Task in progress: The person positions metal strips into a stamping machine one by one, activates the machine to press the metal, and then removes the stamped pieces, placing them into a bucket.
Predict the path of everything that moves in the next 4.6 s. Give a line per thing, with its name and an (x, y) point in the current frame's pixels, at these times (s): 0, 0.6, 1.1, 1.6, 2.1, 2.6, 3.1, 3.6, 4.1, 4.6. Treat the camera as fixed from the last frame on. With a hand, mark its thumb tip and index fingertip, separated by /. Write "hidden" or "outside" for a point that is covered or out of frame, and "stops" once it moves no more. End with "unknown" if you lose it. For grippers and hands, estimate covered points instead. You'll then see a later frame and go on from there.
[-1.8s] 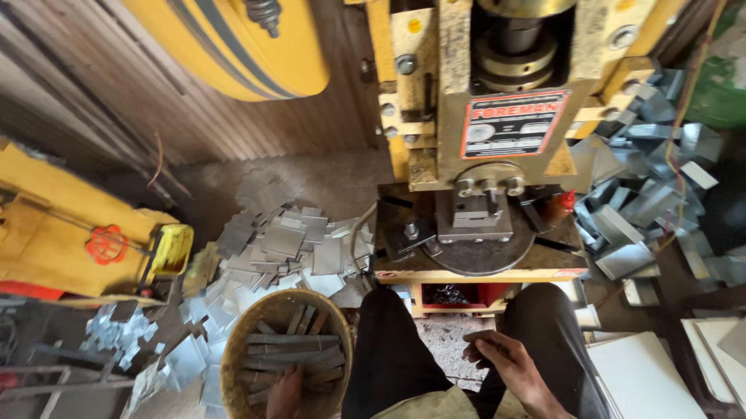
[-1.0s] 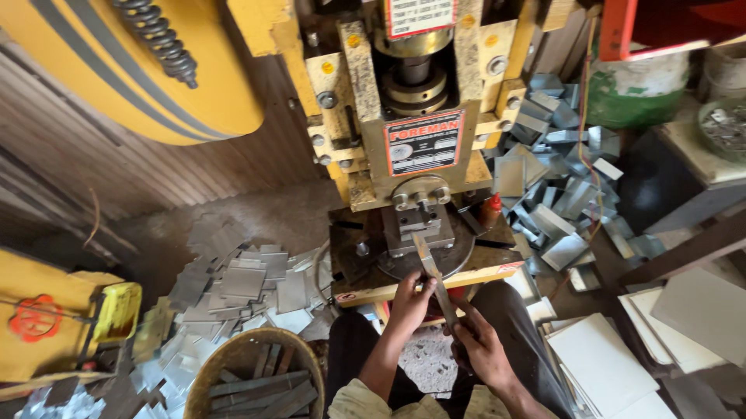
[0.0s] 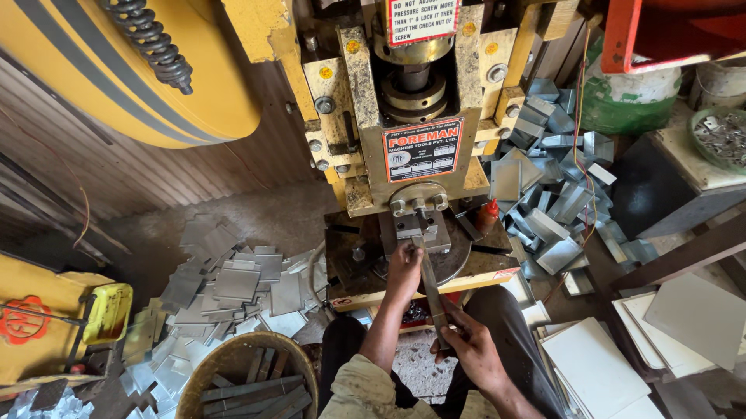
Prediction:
flat metal strip: (431, 291) (432, 291) (441, 322) (427, 290) (428, 290) (430, 289) (432, 292) (427, 323) outside hidden
left hand: (421, 249)/(422, 253) (422, 247)/(424, 247) (438, 276)/(444, 265) (426, 280)/(421, 276) (420, 246)/(420, 247) (423, 245)/(422, 249) (420, 242)/(411, 238) (422, 300)/(421, 293) outside outside/(264, 413)
right hand: (444, 328)/(441, 300) (445, 326)/(442, 298) (450, 339)/(437, 325) (456, 338)/(448, 312) (443, 339)/(442, 301) (445, 337)/(444, 303) (455, 330)/(447, 307) (436, 349)/(426, 347) (415, 357)/(402, 353) (433, 359)/(419, 354)

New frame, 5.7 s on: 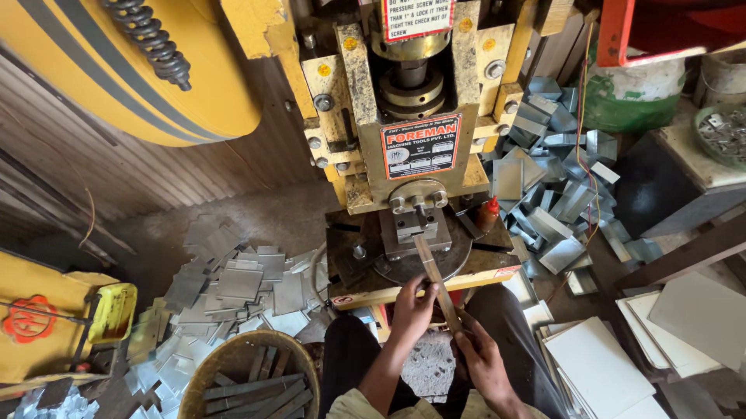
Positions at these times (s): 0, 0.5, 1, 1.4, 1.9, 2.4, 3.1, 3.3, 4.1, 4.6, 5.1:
flat metal strip: (439, 289) (428, 288) (429, 288) (430, 290) (469, 341) (425, 324) (436, 296) (430, 293) (430, 288) (430, 284) (374, 333)
left hand: (437, 285)/(436, 283) (421, 247)/(419, 254) (422, 248)/(420, 248) (423, 247)/(420, 246) (452, 338)/(467, 326) (430, 289)/(429, 287) (423, 264)/(424, 264) (418, 248)/(420, 250) (418, 242)/(418, 244) (418, 240)/(420, 243) (384, 318)/(382, 309)
right hand: (457, 335)/(456, 309) (440, 337)/(441, 303) (442, 334)/(442, 302) (443, 330)/(441, 301) (496, 339)/(466, 333) (437, 344)/(431, 322) (459, 348)/(458, 318) (444, 333)/(442, 302) (440, 324)/(433, 310) (442, 320)/(441, 291) (425, 367)/(415, 356)

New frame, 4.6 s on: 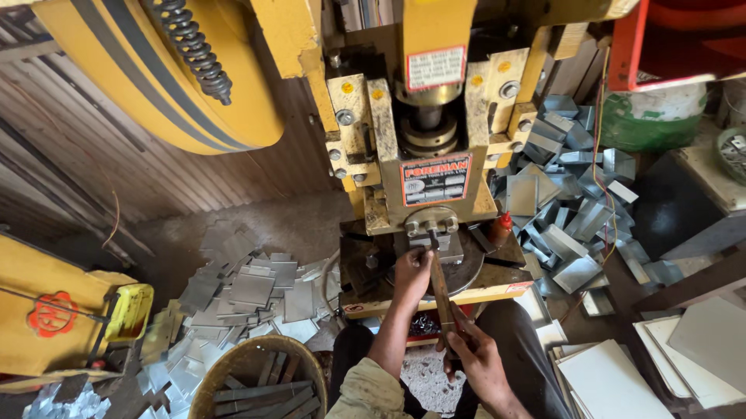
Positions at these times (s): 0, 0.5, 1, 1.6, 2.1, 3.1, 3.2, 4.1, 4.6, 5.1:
flat metal strip: (442, 297) (384, 343) outside hidden hidden hidden hidden hidden hidden hidden
flat metal strip: hidden hidden hidden hidden (285, 330) (437, 302) (438, 299) (431, 292) (443, 290) (441, 286)
left hand: (432, 253)/(433, 256) (395, 328)/(393, 319) outside (320, 357)/(317, 346) (304, 339)/(298, 329) (428, 258)/(423, 254) (425, 254)/(424, 254) (420, 249)/(424, 253) (429, 247)/(430, 254) (467, 319)/(472, 310)
right hand: (453, 334)/(453, 305) (433, 380)/(423, 369) (438, 365)/(429, 361) (426, 371)/(417, 365) (451, 373)/(441, 366) (445, 340)/(445, 303) (444, 333)/(444, 300) (438, 326)/(437, 292) (450, 321)/(451, 291) (457, 310)/(456, 285)

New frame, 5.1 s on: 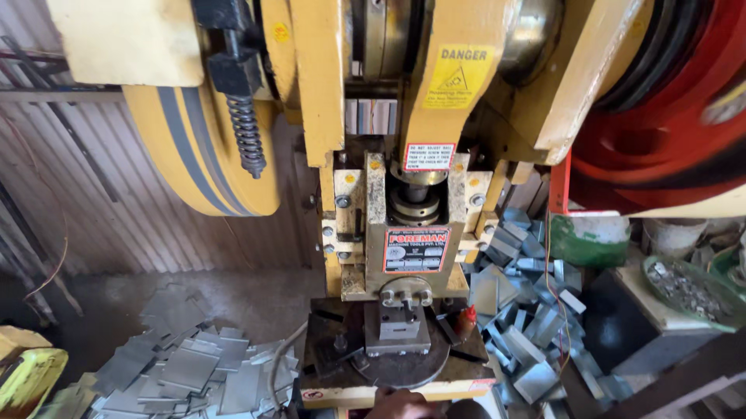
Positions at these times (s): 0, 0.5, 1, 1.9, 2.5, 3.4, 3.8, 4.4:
flat metal strip: (408, 378) (407, 373) (403, 386) (405, 389) outside hidden hidden hidden
flat metal strip: hidden hidden hidden hidden hidden hidden (327, 413) (404, 379)
left hand: (432, 414)/(437, 403) (408, 369)/(401, 361) (401, 343)/(400, 340) (402, 347)/(403, 350) outside outside outside/(321, 403) (400, 368)/(400, 362)
right hand: (421, 405)/(422, 378) (414, 418)/(415, 388) outside/(411, 393) outside/(412, 389) outside outside outside/(394, 407) (413, 415)/(412, 395)

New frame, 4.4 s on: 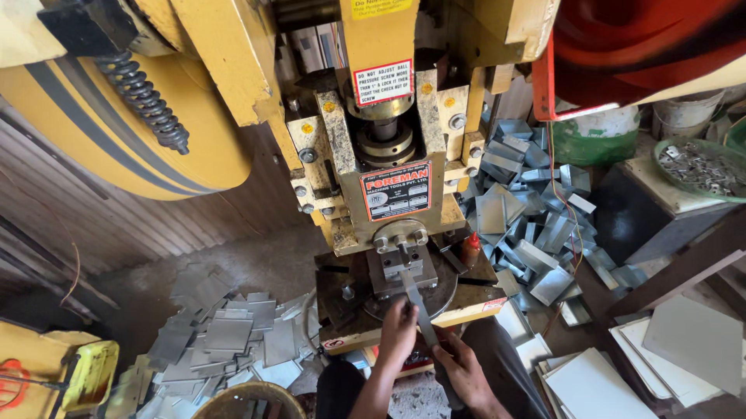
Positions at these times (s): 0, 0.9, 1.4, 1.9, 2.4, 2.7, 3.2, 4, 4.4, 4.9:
flat metal strip: (422, 317) (423, 333) (421, 333) (415, 343) hidden hidden hidden (448, 342) (434, 334) (435, 326)
left hand: (416, 307)/(415, 302) (412, 295)/(412, 290) (410, 295)/(411, 289) (408, 299)/(395, 292) (405, 342)/(414, 328) (490, 341)/(495, 327) (498, 340)/(495, 323) (438, 321)/(429, 305) (423, 299)/(412, 283) (423, 289)/(420, 279)
right hand: (436, 347)/(432, 330) (434, 354)/(426, 330) (432, 353)/(424, 331) (427, 361)/(425, 351) (436, 385)/(429, 381) (498, 387)/(491, 380) (513, 389)/(509, 381) (454, 359)/(451, 336) (443, 344)/(436, 323) (445, 345)/(439, 319)

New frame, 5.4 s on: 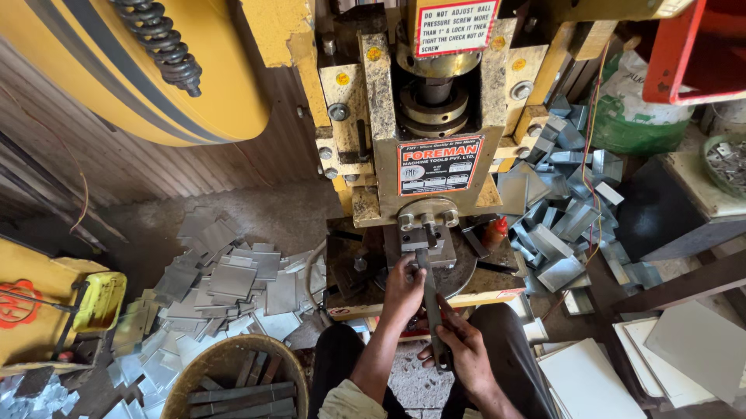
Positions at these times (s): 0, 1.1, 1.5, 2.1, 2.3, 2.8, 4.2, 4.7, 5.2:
flat metal strip: (431, 308) (320, 372) hidden hidden hidden hidden hidden hidden hidden
flat metal strip: hidden hidden hidden hidden (266, 378) (418, 329) (429, 312) (429, 311) (448, 343)
left hand: (425, 271)/(421, 259) (317, 391)/(311, 374) outside (262, 418)/(267, 400) (272, 378)/(256, 365) (416, 323)/(423, 314) (422, 264)/(423, 266) (421, 264)/(420, 266) (439, 319)/(445, 316)
right hand: (442, 327)/(438, 301) (435, 370)/(426, 360) (416, 351)/(405, 345) (432, 349)/(423, 344) (417, 350)/(409, 346) (440, 368)/(432, 338) (435, 330)/(429, 311) (436, 330)/(429, 306) (454, 334)/(437, 338)

